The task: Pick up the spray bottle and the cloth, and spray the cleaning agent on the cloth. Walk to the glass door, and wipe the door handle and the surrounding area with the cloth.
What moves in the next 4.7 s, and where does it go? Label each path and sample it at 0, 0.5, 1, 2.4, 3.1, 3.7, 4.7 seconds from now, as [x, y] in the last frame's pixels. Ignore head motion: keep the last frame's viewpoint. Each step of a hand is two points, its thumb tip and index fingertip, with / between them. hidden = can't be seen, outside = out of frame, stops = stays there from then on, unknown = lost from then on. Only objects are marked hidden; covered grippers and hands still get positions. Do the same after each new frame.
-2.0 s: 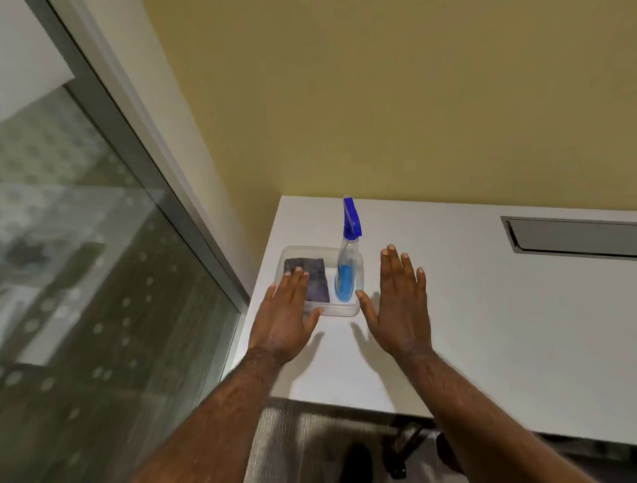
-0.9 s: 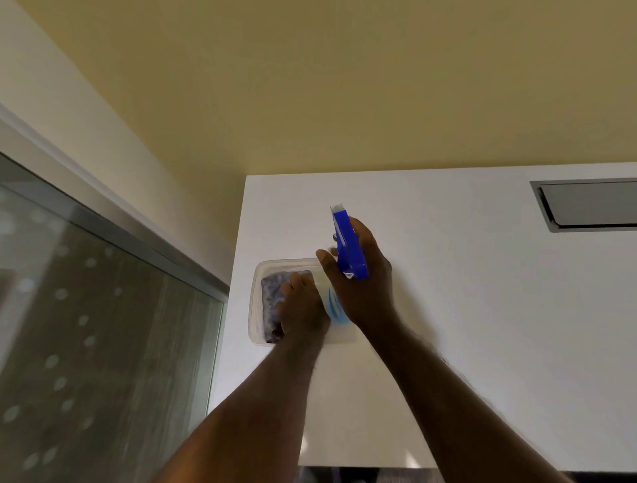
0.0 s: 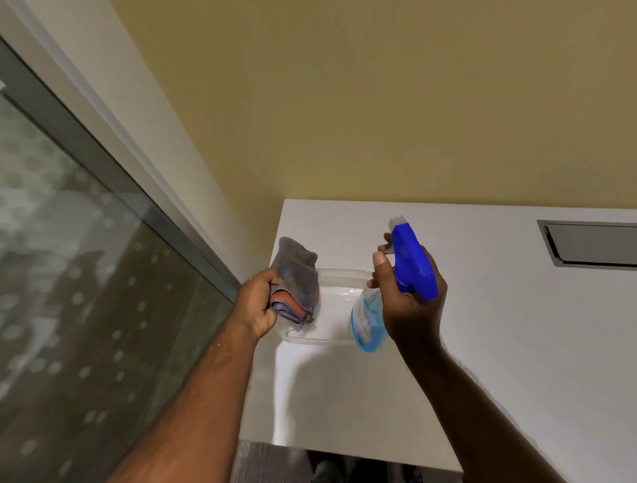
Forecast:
spray bottle with blue trigger head: [388, 291] [371, 351] [365, 345] [362, 270] [358, 278] stops
grey and orange cloth: [296, 281] [296, 268] [303, 271] [291, 263] [288, 281] [293, 276] outside
left hand: [287, 285]/[292, 276] [285, 273]/[294, 252] [295, 277]/[304, 252] [277, 269]/[284, 252] [277, 287]/[283, 268] [280, 285]/[287, 265] outside
right hand: [382, 255]/[387, 250] [328, 280]/[338, 289] [310, 261]/[326, 280] [344, 224]/[351, 234] [342, 247]/[350, 249] [378, 268]/[404, 252] outside

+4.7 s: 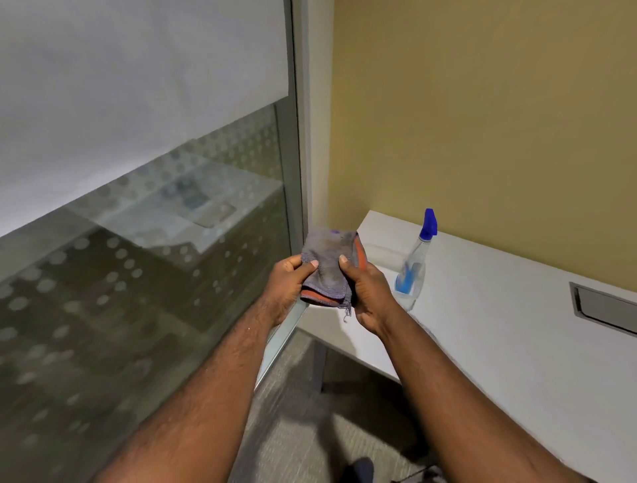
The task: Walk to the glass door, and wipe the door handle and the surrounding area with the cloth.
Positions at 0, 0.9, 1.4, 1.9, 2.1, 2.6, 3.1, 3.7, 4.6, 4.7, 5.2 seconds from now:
grey and orange cloth: [329, 267] [189, 466] outside hidden hidden hidden outside outside hidden hidden hidden
left hand: [315, 267]/[321, 263] outside/[158, 475] unknown
right hand: [335, 264]/[333, 255] outside/[174, 476] outside unknown

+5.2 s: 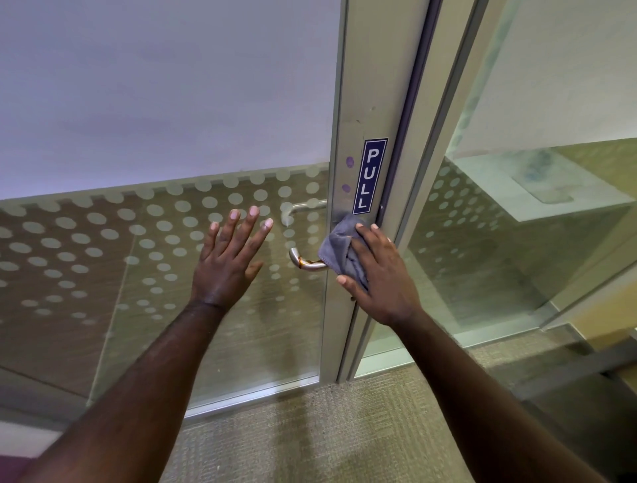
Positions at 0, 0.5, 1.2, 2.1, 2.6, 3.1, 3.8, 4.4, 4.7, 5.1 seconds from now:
grey and orange cloth: [344, 251] [348, 255] [326, 264] [309, 262] [314, 264] [326, 266] [306, 270] [344, 264] [313, 265] [309, 273]
right hand: [341, 273]/[353, 234] [352, 272]/[358, 236] [326, 281]/[327, 248] [301, 282]/[296, 243] [309, 276]/[288, 256] [323, 276]/[326, 238] [298, 280]/[294, 243] [348, 277]/[349, 243] [287, 263]/[308, 262] [282, 257]/[308, 253]

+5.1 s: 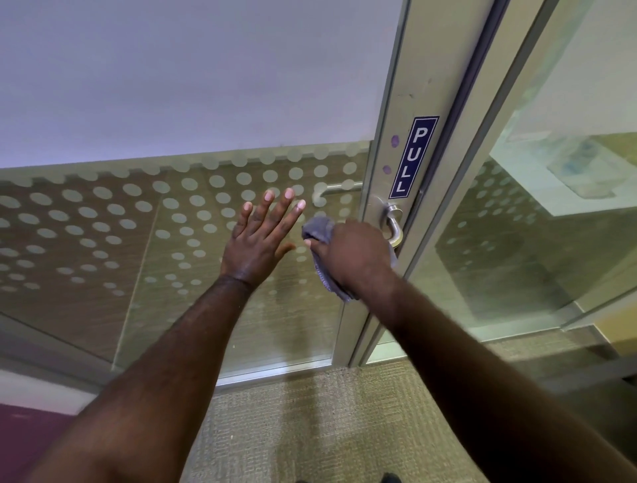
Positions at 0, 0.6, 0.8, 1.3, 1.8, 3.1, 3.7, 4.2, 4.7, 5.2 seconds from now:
grey and orange cloth: [340, 257] [371, 250] [357, 250] [343, 248] [389, 249] [365, 287] [356, 262] [356, 252] [394, 250] [366, 252]
right hand: [314, 239]/[339, 237] [371, 263]/[378, 223] [353, 262]/[365, 233] [337, 258]/[333, 225] [396, 260]/[390, 225] [367, 293]/[389, 258] [333, 225]/[349, 244] [354, 264]/[339, 230] [398, 256]/[388, 222] [348, 232]/[354, 247]

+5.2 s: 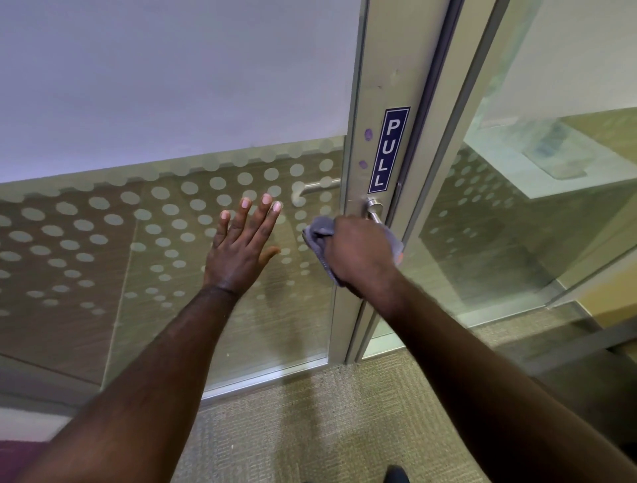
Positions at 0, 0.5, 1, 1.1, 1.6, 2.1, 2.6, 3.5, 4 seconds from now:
grey and orange cloth: [348, 249] [330, 249] [339, 256] [341, 255] [354, 253] [362, 251] [344, 248] [376, 302] [405, 182]
right hand: [329, 231]/[335, 245] [316, 254]/[306, 224] [324, 261]/[310, 246] [330, 262]/[315, 245] [349, 270]/[347, 228] [346, 266]/[361, 223] [323, 258]/[321, 216] [365, 310]/[360, 292] [403, 191]/[456, 155]

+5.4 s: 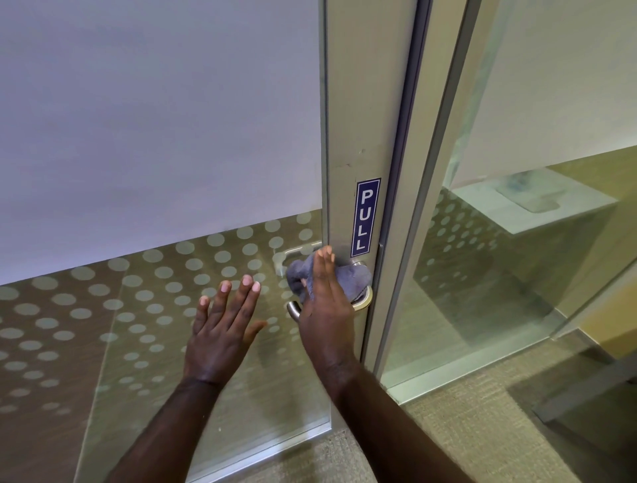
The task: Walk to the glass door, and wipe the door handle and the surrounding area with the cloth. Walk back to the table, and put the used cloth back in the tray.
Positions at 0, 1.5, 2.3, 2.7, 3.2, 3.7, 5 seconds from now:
grey and orange cloth: [326, 278] outside outside outside outside outside outside
left hand: [263, 321]/[251, 278] outside/[332, 437] outside outside outside outside/[332, 477] outside
right hand: [310, 283]/[322, 252] outside/[371, 447] outside outside/[448, 457] outside outside/[426, 473] outside

